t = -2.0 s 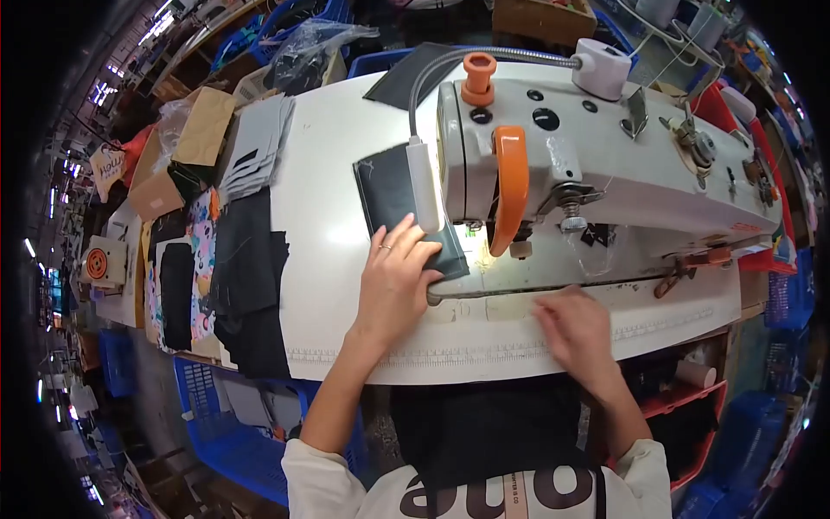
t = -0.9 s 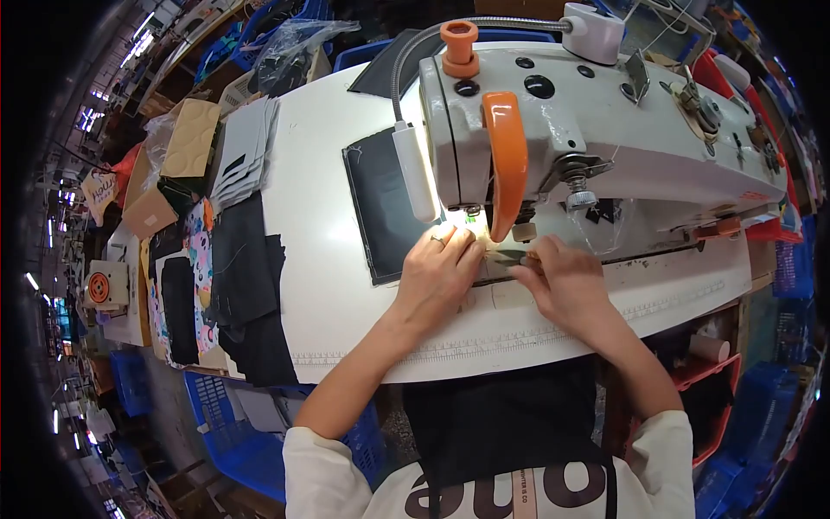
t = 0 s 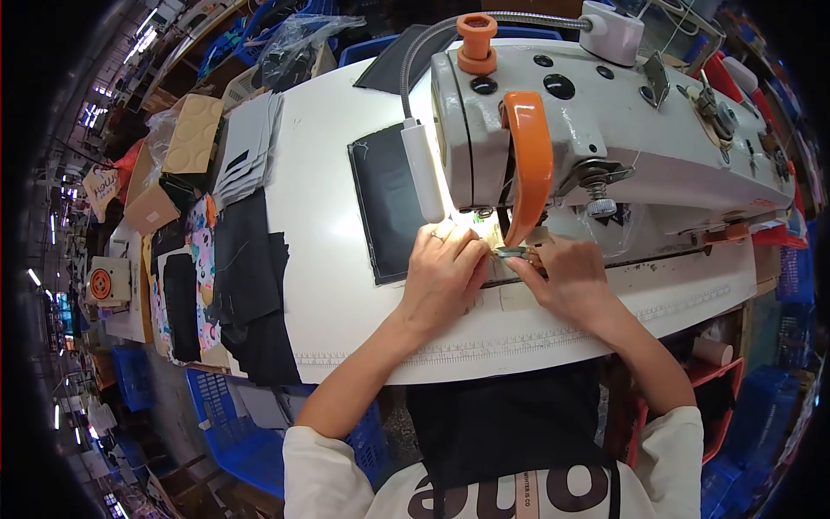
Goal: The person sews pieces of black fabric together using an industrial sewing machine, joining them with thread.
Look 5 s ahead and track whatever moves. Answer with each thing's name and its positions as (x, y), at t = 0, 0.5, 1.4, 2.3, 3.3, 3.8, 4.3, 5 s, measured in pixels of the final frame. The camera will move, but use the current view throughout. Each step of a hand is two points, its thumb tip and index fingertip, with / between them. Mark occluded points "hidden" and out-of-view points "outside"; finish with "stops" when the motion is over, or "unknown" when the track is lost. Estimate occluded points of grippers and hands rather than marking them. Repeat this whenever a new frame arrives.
metal thread snips: (521, 254) (517, 253) (512, 248) (636, 280) (699, 264) (696, 272) stops
left hand: (481, 262)/(482, 252) (480, 259)/(481, 251) (474, 253)/(469, 252) (496, 288)/(502, 278) (486, 278)/(482, 270) (512, 314)/(511, 303) (509, 285)/(491, 246) (509, 290)/(503, 251)
right hand: (508, 261)/(532, 263) (504, 257)/(532, 262) (497, 255)/(529, 263) (621, 280)/(634, 288) (694, 265)/(702, 252) (529, 310)/(531, 304) (649, 347)/(643, 362) (593, 335)/(599, 327)

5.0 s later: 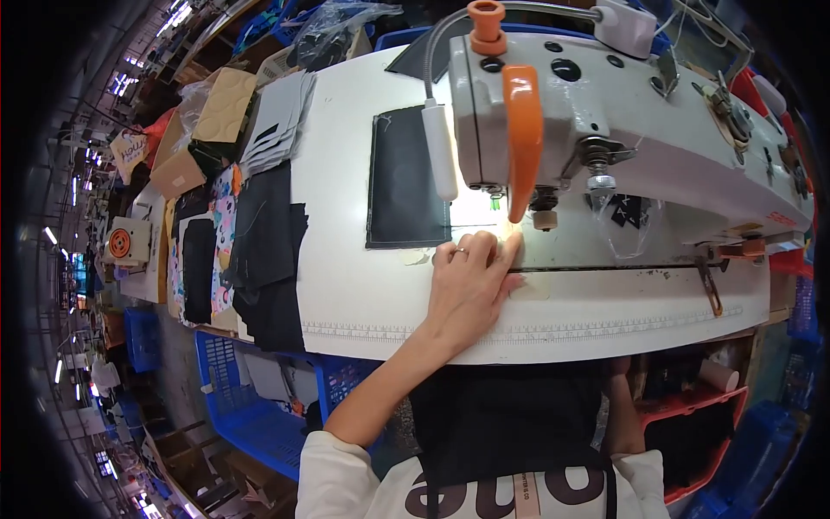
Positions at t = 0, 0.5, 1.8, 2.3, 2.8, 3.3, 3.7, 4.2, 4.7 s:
black stitched fabric panel with gray backing: (410, 179) (410, 179) (443, 189) (452, 176) (450, 170) (441, 156) (439, 153) stops
left hand: (519, 279)/(516, 239) (510, 277)/(505, 236) (466, 243)/(464, 220) (475, 233)/(472, 215) (476, 223)/(477, 216) (472, 201)/(470, 193) (474, 201)/(471, 191) stops
right hand: (603, 343)/(609, 337) (605, 355)/(613, 354) (549, 313)/(540, 296) (504, 264)/(493, 238) (501, 262)/(496, 233) (497, 260)/(494, 226) (507, 262)/(499, 232) (813, 229)/(808, 214) (805, 234)/(797, 218)

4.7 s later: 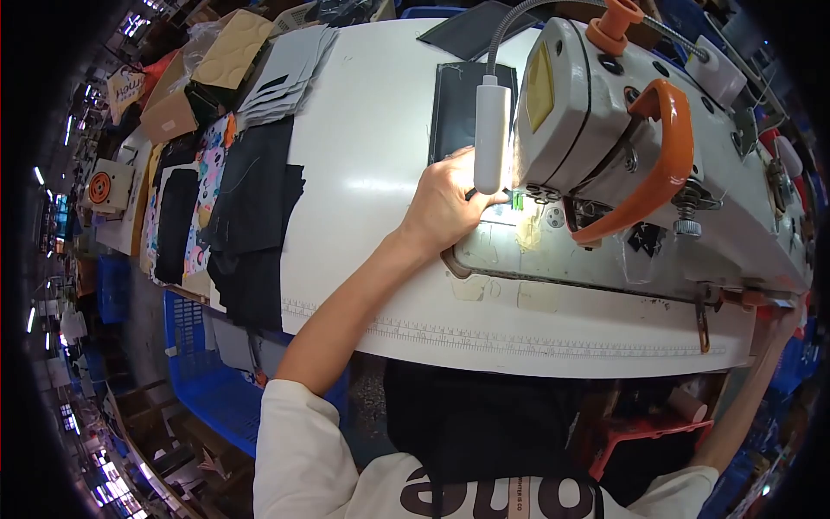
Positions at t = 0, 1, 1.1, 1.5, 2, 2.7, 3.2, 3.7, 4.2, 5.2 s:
black stitched fabric panel with gray backing: (468, 132) (427, 233) (424, 228) (429, 225) (433, 180) (429, 176) (395, 273) (402, 277) (465, 324) (488, 334)
left hand: (500, 200)/(504, 186) (487, 253)/(495, 223) (488, 258)/(494, 224) (488, 272)/(491, 236) (496, 220)/(493, 184) (501, 209)/(494, 178) (420, 262)/(412, 228) (419, 241)/(388, 220) (461, 284)/(440, 262) (457, 267)/(459, 260)
right hand: (795, 292)/(790, 276) (599, 310)/(603, 282) (537, 310)/(529, 278) (515, 310)/(507, 278) (513, 280)/(517, 236) (516, 284)/(520, 242) (528, 311)/(528, 278) (529, 307)/(526, 276) (521, 301)/(529, 253) (674, 310)/(676, 301)

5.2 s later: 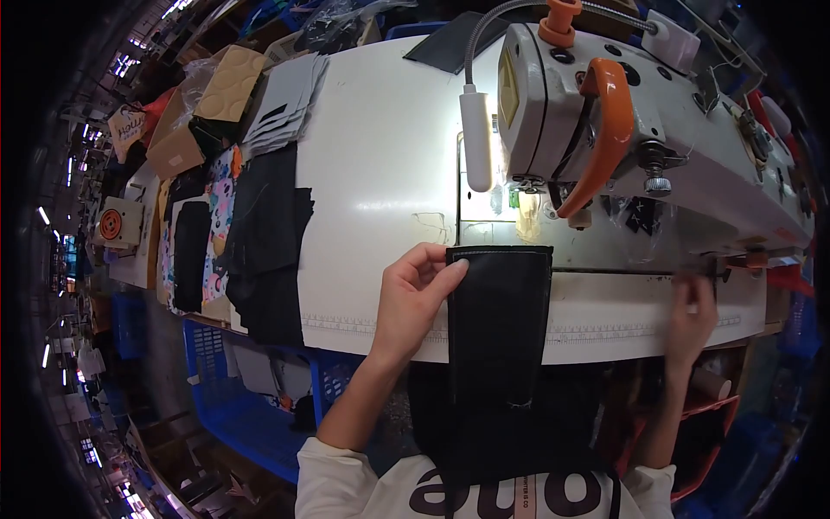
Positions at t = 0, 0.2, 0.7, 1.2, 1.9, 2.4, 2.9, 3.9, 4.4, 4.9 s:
black stitched fabric panel with gray backing: (499, 324) (503, 323) (521, 323) (522, 323) (520, 322) (514, 325) (514, 326) (515, 332) (516, 332) (368, 263)
metal thread snips: (712, 288) (722, 285) (716, 298) (498, 286) (499, 275) (502, 276) (504, 278) (507, 284) (505, 277) (555, 298)
left hand: (463, 264)/(464, 258) (465, 264)/(465, 261) (476, 276)/(474, 273) (479, 284)/(482, 274) (477, 282)/(485, 272) (475, 282)/(482, 267) (474, 282)/(481, 263) (480, 285)/(486, 269) (477, 284)/(483, 267) (422, 373)/(422, 347)
right hand: (680, 283)/(681, 274) (723, 289)/(732, 282) (705, 301)/(707, 296) (497, 291)/(512, 293) (491, 285)/(513, 293) (493, 283)/(514, 293) unknown

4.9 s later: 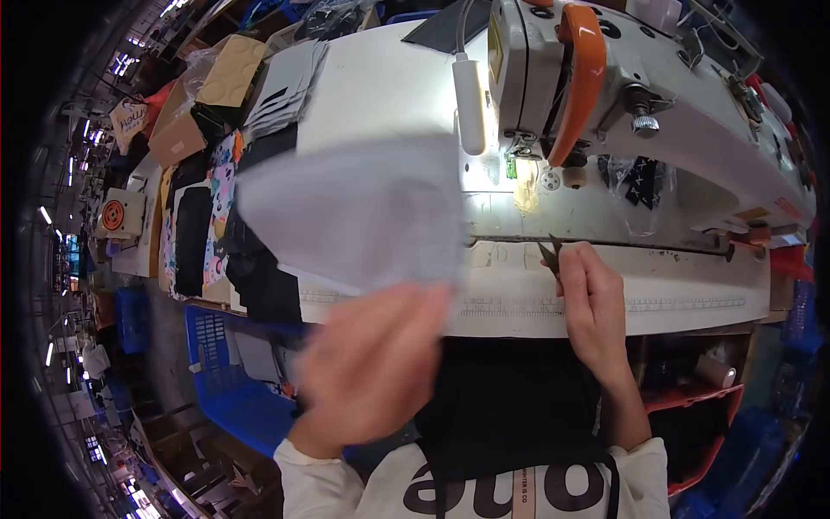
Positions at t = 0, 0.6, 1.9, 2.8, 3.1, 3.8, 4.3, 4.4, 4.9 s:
black stitched fabric panel with gray backing: (361, 214) (427, 258) (427, 257) (432, 267) (369, 327) (463, 306) (482, 298) stops
metal thread snips: (554, 258) (533, 307) (531, 307) (562, 267) (680, 266) (693, 265) (711, 282) stops
left hand: (416, 332)/(414, 297) (497, 347)/(492, 304) (486, 329)/(491, 300) (481, 342)/(491, 318) (334, 323)/(304, 308) (404, 240)/(407, 219) (411, 237)/(425, 221) (411, 235)/(427, 220) (425, 243)/(435, 230)
right hand: (553, 259)/(556, 268) (517, 308)/(533, 311) (513, 308)/(530, 309) (545, 275)/(550, 276) (670, 262)/(675, 254) (690, 264)/(697, 256) (508, 264)/(512, 251) (507, 261)/(512, 252) (505, 255)/(507, 248)

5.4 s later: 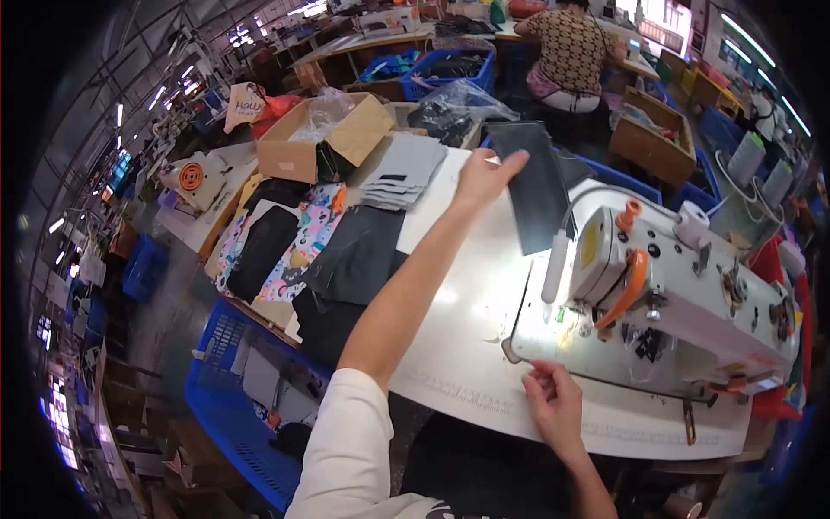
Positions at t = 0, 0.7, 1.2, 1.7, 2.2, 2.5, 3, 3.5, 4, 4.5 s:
gray fabric piece with black rectangle: hidden (414, 159) (412, 161) (410, 159) (399, 154) (401, 150) (484, 266) (506, 353) (511, 372) (505, 374)
left hand: (509, 164)/(495, 162) (395, 187)/(392, 189) (400, 178)/(397, 178) (393, 175)/(393, 167) (397, 182)/(395, 174) (394, 176)/(373, 154) (393, 170)/(390, 170) (468, 232)/(466, 220) (505, 395)/(522, 364) (501, 399)/(513, 369)
right hand: (525, 381)/(529, 368) (526, 380)/(530, 371) (524, 377)/(529, 368) (467, 351)/(470, 343) (411, 172)/(410, 165) (419, 157)/(420, 161) (488, 322)/(489, 316) (552, 434)/(559, 428) outside outside

